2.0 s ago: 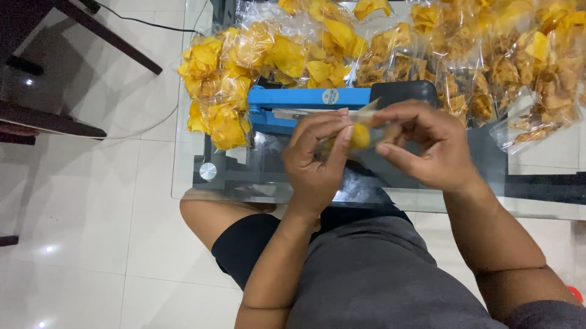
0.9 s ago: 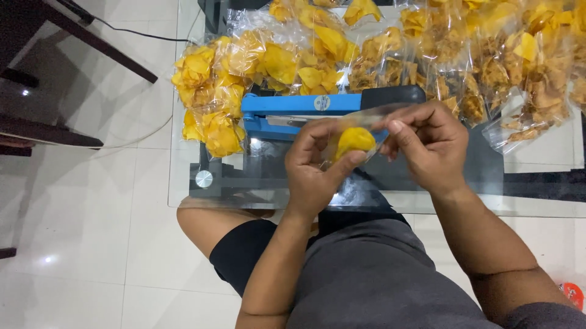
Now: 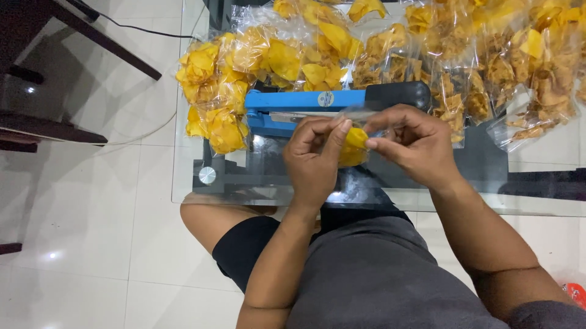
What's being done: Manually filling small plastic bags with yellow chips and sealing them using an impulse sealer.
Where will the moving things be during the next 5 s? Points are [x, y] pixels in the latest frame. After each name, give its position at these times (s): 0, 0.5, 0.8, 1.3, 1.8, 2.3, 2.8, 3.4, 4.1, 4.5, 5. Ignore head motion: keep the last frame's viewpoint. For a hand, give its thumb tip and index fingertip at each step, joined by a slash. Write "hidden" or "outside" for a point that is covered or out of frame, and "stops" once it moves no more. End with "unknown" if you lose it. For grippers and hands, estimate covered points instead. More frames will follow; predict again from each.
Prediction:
small clear bag of yellow chips: [353, 143] [358, 143] [359, 144] [349, 153] [350, 170] [353, 177] [349, 174] [345, 166] [341, 147] stops
left hand: [347, 122]/[345, 123] [351, 129]/[350, 115] [349, 129]/[348, 119] [336, 133]/[337, 135] [346, 145]/[337, 141] [347, 146]/[342, 140] [326, 133]/[334, 140] [325, 122]/[337, 134] [338, 134]/[333, 132] [333, 133]/[326, 130] [335, 132]/[328, 128]
right hand: [366, 141]/[371, 123] [384, 120]/[385, 118] [364, 146]/[372, 124] [365, 145]/[368, 144] [362, 151]/[361, 142] [363, 148]/[363, 142] [366, 137]/[360, 140] [361, 145]/[358, 136] [375, 141]/[372, 133] [366, 90]/[374, 75] [358, 98]/[360, 73]

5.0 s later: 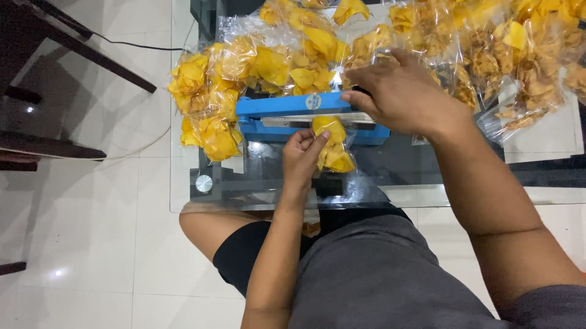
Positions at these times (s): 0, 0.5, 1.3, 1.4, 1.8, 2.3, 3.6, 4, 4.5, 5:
small clear bag of yellow chips: [332, 143] [333, 143] [330, 144] [329, 145] [330, 147] [330, 147] [332, 145] [332, 153] [344, 159] [345, 169]
left hand: [326, 133]/[320, 129] [324, 137]/[317, 134] [322, 139]/[315, 136] [322, 139]/[315, 136] [322, 137]/[316, 137] [321, 135]/[321, 140] [317, 132]/[321, 136] [320, 145]/[322, 149] [342, 162]/[339, 155] [343, 154]/[339, 149]
right hand: [345, 99]/[346, 74] [353, 79]/[381, 105] [355, 81]/[361, 88] [357, 82]/[363, 90] [356, 86]/[350, 82] [355, 86]/[342, 76] [344, 90]/[342, 61] [381, 66]/[383, 44] [357, 139]/[359, 136] [351, 153]/[351, 149]

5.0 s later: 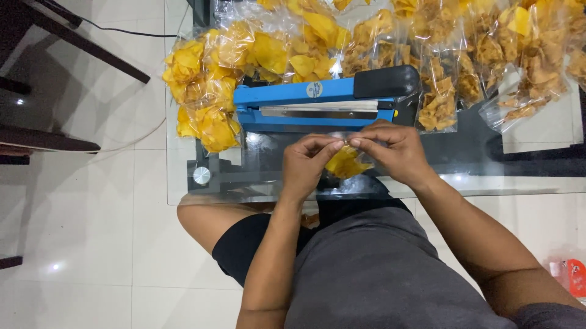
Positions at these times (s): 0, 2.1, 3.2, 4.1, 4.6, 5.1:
small clear bag of yellow chips: [346, 160] outside [341, 8] stops
left hand: [344, 144]/[340, 140] [327, 138]/[324, 153] [326, 141]/[321, 155] [330, 138]/[326, 153] [327, 136]/[325, 153] [304, 141]/[306, 145]
right hand: [352, 143]/[352, 139] outside [489, 6]/[487, 6] unknown

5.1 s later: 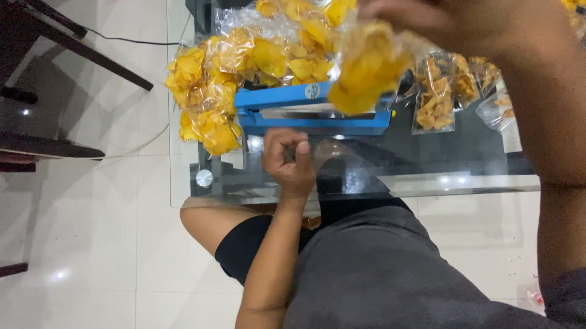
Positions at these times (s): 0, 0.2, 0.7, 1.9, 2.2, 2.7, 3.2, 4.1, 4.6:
small clear bag of yellow chips: hidden [354, 125] [338, 132] [337, 134] [335, 134] [340, 137] [336, 147] [324, 159] [324, 145]
left hand: [303, 139]/[305, 143] [355, 149]/[317, 97] [349, 147]/[332, 115] [311, 130]/[303, 104] [311, 125]/[314, 107] [304, 118]/[311, 104] [308, 126]/[313, 114] [300, 124]/[307, 127] [319, 147]/[317, 144]

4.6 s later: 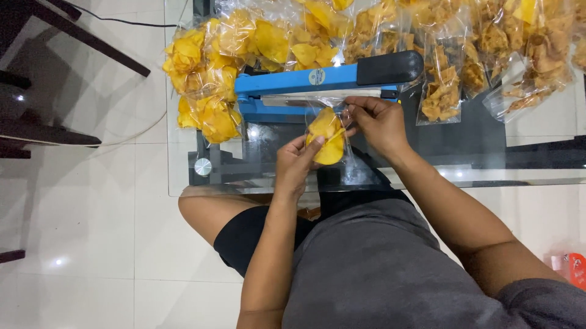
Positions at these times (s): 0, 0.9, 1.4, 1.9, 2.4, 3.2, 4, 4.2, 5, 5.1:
small clear bag of yellow chips: [327, 134] [324, 127] [323, 126] [324, 127] [324, 131] [324, 128] [336, 142] [337, 149] [333, 137] [332, 135]
left hand: [322, 135]/[319, 133] [320, 135]/[318, 125] [321, 134]/[318, 124] [322, 134]/[320, 125] [323, 138]/[319, 130] [322, 134]/[322, 128] [332, 152]/[331, 143] [336, 159]/[330, 152] [330, 146]/[327, 138] [329, 144]/[325, 136]
right hand: [350, 108]/[346, 100] [402, 20]/[402, 34] [339, 44]/[362, 39] [348, 59]/[353, 47] [345, 69]/[332, 58] [338, 76]/[331, 46] [384, 69]/[391, 64] [390, 113]/[400, 123] [410, 49]/[422, 66] [384, 37]/[397, 44]

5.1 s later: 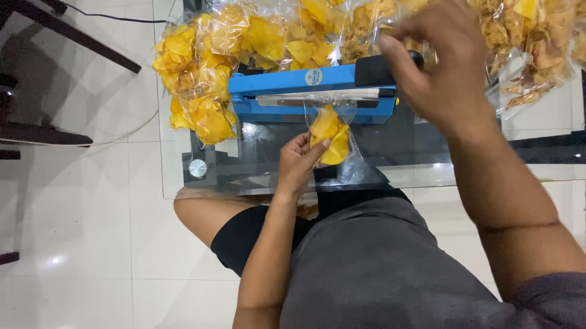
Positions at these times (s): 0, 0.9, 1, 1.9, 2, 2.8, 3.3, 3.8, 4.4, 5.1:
small clear bag of yellow chips: [330, 133] [324, 130] [323, 130] [325, 129] [325, 128] [331, 136] [335, 152] [342, 157] [343, 166] [355, 157]
left hand: [327, 143]/[323, 135] [322, 137]/[319, 130] [322, 137]/[319, 132] [319, 128]/[318, 123] [319, 127]/[319, 121] [324, 140]/[325, 134] [337, 167]/[328, 154] [340, 144]/[337, 136] [342, 145]/[334, 132] [317, 130]/[322, 130]
right hand: [384, 35]/[397, 42] [346, 64]/[335, 58] [345, 66]/[333, 60] [335, 71]/[332, 52] [332, 74]/[331, 52] [330, 78]/[332, 45] [352, 138]/[359, 128] [344, 143]/[344, 138] [350, 136]/[353, 128] [373, 110]/[366, 112]

